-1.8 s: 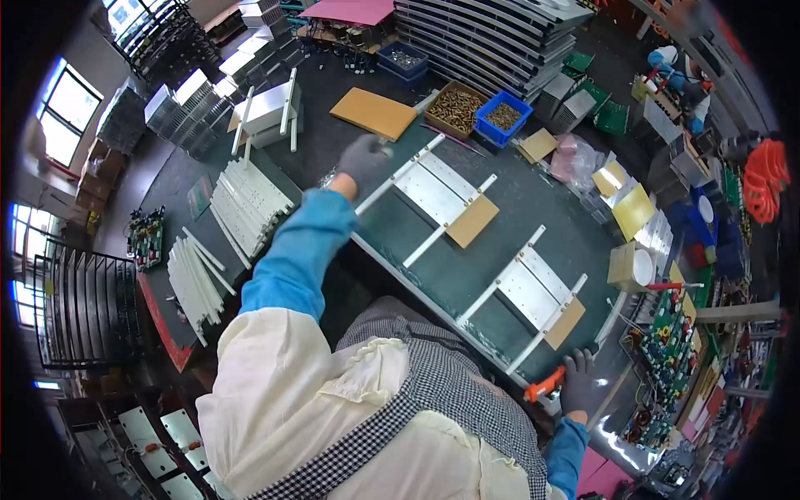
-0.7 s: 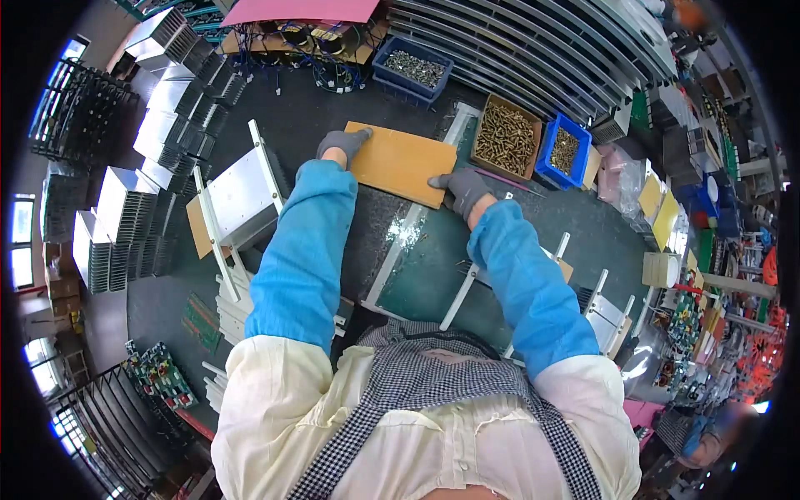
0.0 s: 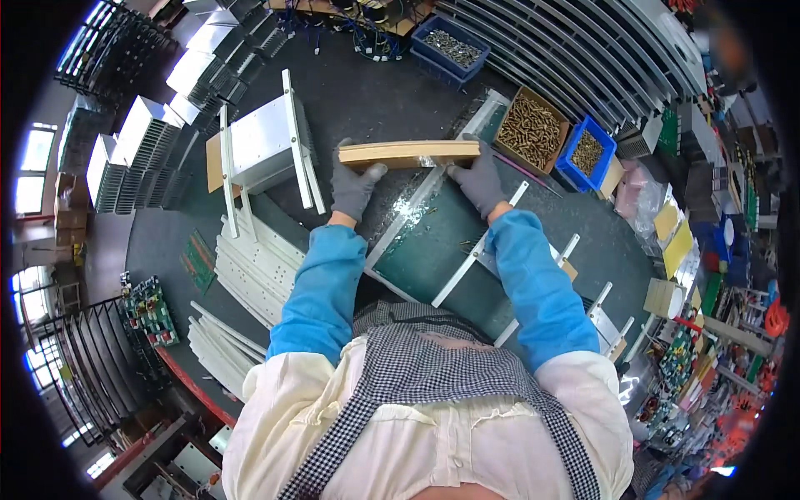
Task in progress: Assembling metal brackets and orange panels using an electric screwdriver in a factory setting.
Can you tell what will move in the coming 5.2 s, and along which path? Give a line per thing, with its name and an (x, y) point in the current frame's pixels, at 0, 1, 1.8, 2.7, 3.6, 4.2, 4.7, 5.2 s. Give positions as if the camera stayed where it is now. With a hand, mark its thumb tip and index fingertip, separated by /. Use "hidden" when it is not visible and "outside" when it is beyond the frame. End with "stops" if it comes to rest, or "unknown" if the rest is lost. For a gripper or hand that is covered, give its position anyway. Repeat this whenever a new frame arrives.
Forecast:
stack of orange panels: (409, 154) (425, 155) (421, 150) (420, 137) (436, 132) stops
aluminum heat sink assembly with white brackets: (605, 330) (605, 330) (605, 330) (605, 330) (605, 330) (582, 325) stops
left hand: (383, 164)/(347, 141) (377, 153)/(375, 147) (375, 154)/(367, 141) (391, 111)/(380, 113) (565, 256)/(570, 243) (576, 303)/(561, 288) (574, 304)/(560, 294) (574, 307)/(562, 296)
right hand: (453, 167)/(468, 138) (488, 152)/(479, 122) (477, 150)/(480, 119) (540, 245)/(552, 225) (621, 368)/(629, 361) (606, 350)/(620, 342) (608, 335)/(618, 325) (606, 337)/(617, 327)

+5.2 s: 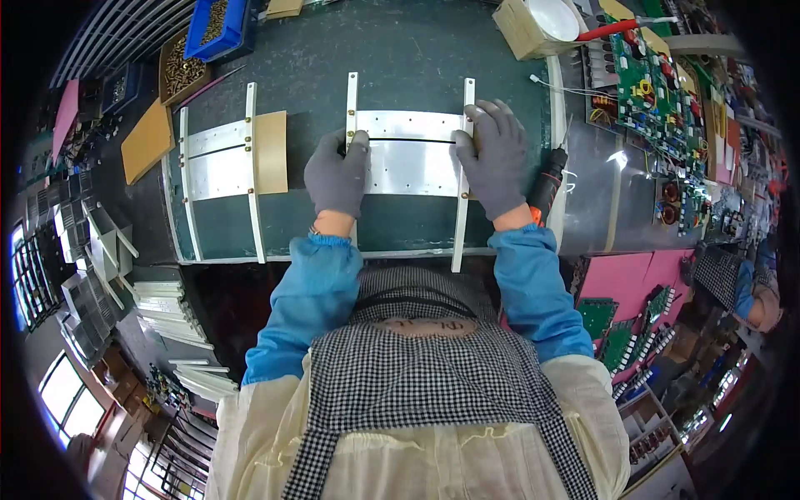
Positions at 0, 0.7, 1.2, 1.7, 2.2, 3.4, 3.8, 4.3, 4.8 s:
orange electric screwdriver: (544, 195) (544, 195) (544, 195) (544, 195) (531, 212) (629, 177) (624, 178) (622, 172) (596, 118)
left hand: (363, 137)/(349, 137) (351, 136)/(346, 133) (364, 135)/(344, 134) (439, 206)/(462, 111) (443, 212)/(456, 109) (452, 205)/(463, 108) stops
right hand: (461, 135)/(470, 111) (486, 130)/(488, 108) (532, 145)/(541, 127) (578, 198)/(582, 183) (544, 202)/(536, 180) (577, 154)/(624, 111) (574, 156)/(624, 103) (566, 145)/(626, 99) (497, 114)/(537, 60)

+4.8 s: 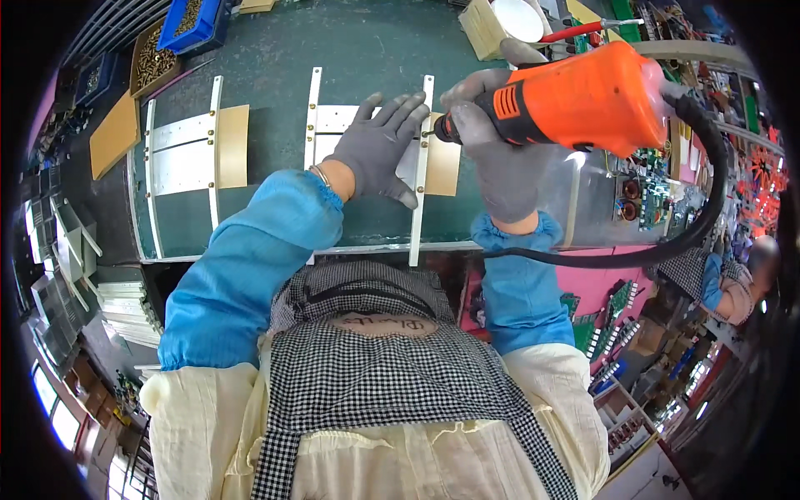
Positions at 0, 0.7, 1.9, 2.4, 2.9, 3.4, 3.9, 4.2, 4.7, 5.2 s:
orange electric screwdriver: (550, 109) (604, 194) (566, 128) (625, 166) (598, 103) (579, 59) (612, 333) (585, 305) (555, 264) (620, 347)
left hand: (405, 203)/(420, 109) (408, 200)/(421, 102) (405, 198)/(422, 108) (408, 198)/(418, 102) (408, 198)/(419, 102) (409, 197)/(420, 103) (407, 196)/(420, 99) (406, 194)/(421, 98) (409, 191)/(422, 98) (324, 127)/(294, 112)
right hand: (451, 105)/(494, 55) (526, 127)/(575, 79) (456, 105)/(479, 74) (530, 98)/(581, 63) (493, 66)/(523, 47) (470, 48)/(488, 46) (517, 203)/(564, 139) (489, 196)/(545, 144) (458, 178)/(509, 127) (582, 196)/(627, 138)

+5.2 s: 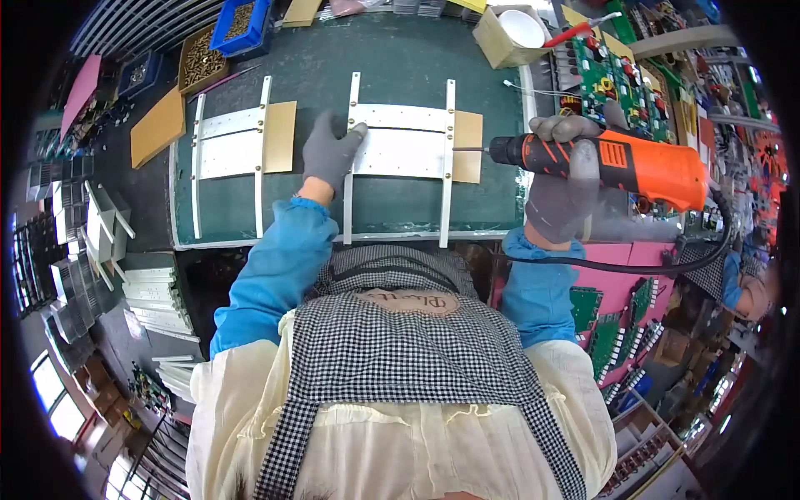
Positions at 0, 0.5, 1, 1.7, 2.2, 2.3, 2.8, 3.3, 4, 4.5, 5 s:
orange electric screwdriver: (604, 161) (532, 87) (438, 52) (357, 30) (375, 44) (371, 41) (403, 40) (399, 47) (386, 26) (357, 44) (425, 15)
left hand: (361, 125)/(333, 114) (365, 126)/(356, 129) stops
right hand: (579, 145)/(610, 101) (478, 75)/(523, 32) (378, 66)/(407, 10) (319, 87)/(319, 36) (323, 90)/(326, 28) (321, 90)/(324, 29) (345, 72)/(352, 9) (340, 79)/(363, 16) (333, 67)/(347, 16) (315, 91)/(317, 54) (366, 33)/outside

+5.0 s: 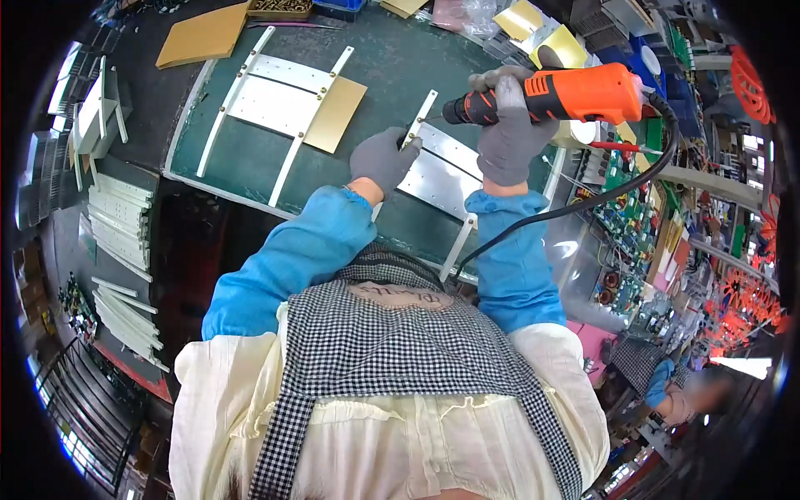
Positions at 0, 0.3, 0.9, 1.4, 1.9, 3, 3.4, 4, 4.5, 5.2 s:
orange electric screwdriver: (550, 97) (543, 92) (525, 63) (503, 53) (520, 168) (517, 159) (511, 161) (399, 119) (576, 181) (606, 309)
left hand: (419, 143)/(405, 138) (416, 145)/(404, 140) (418, 147)/(402, 138) (409, 168)/(391, 144) (396, 182)/(385, 165) (387, 180)/(378, 164) (390, 181)/(379, 168) (368, 184)/(372, 171) (381, 184)/(365, 163) (373, 188)/(373, 165)
right hand: (500, 83)/(539, 51) (493, 77)/(533, 49) (465, 60)/(489, 45) (452, 62)/(465, 56) (463, 165)/(502, 107) (439, 162)/(490, 116) (450, 153)/(497, 110) (360, 168)/(392, 118) (505, 199)/(515, 144) (619, 316)/(631, 284)

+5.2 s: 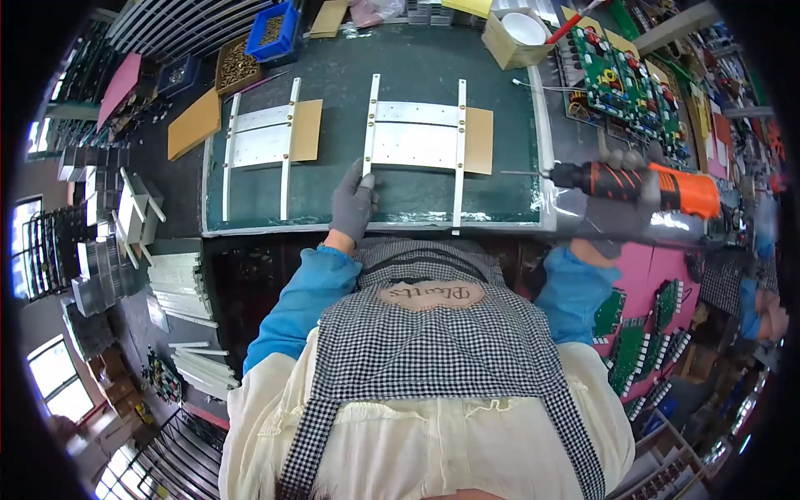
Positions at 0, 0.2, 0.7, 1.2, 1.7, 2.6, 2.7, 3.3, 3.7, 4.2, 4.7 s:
orange electric screwdriver: (638, 185) (670, 226) (567, 199) (305, 122) (302, 74) (311, 64) (314, 63) (297, 60) (311, 60) (308, 58) (277, 37)
left hand: (371, 178)/(365, 160) (372, 179)/(367, 161) (241, 139)/(233, 129) (254, 128)/(250, 131) (253, 128)/(250, 136) unknown
right hand: (653, 182)/(651, 145) (698, 234)/(686, 172) (604, 220)/(607, 139) (280, 115)/(344, 48) (274, 74)/(312, 36) (275, 67)/(313, 37) (277, 66)/(317, 35) (264, 71)/(283, 50) (275, 65)/(314, 25) (271, 65)/(313, 25) (248, 63)/(260, 48)

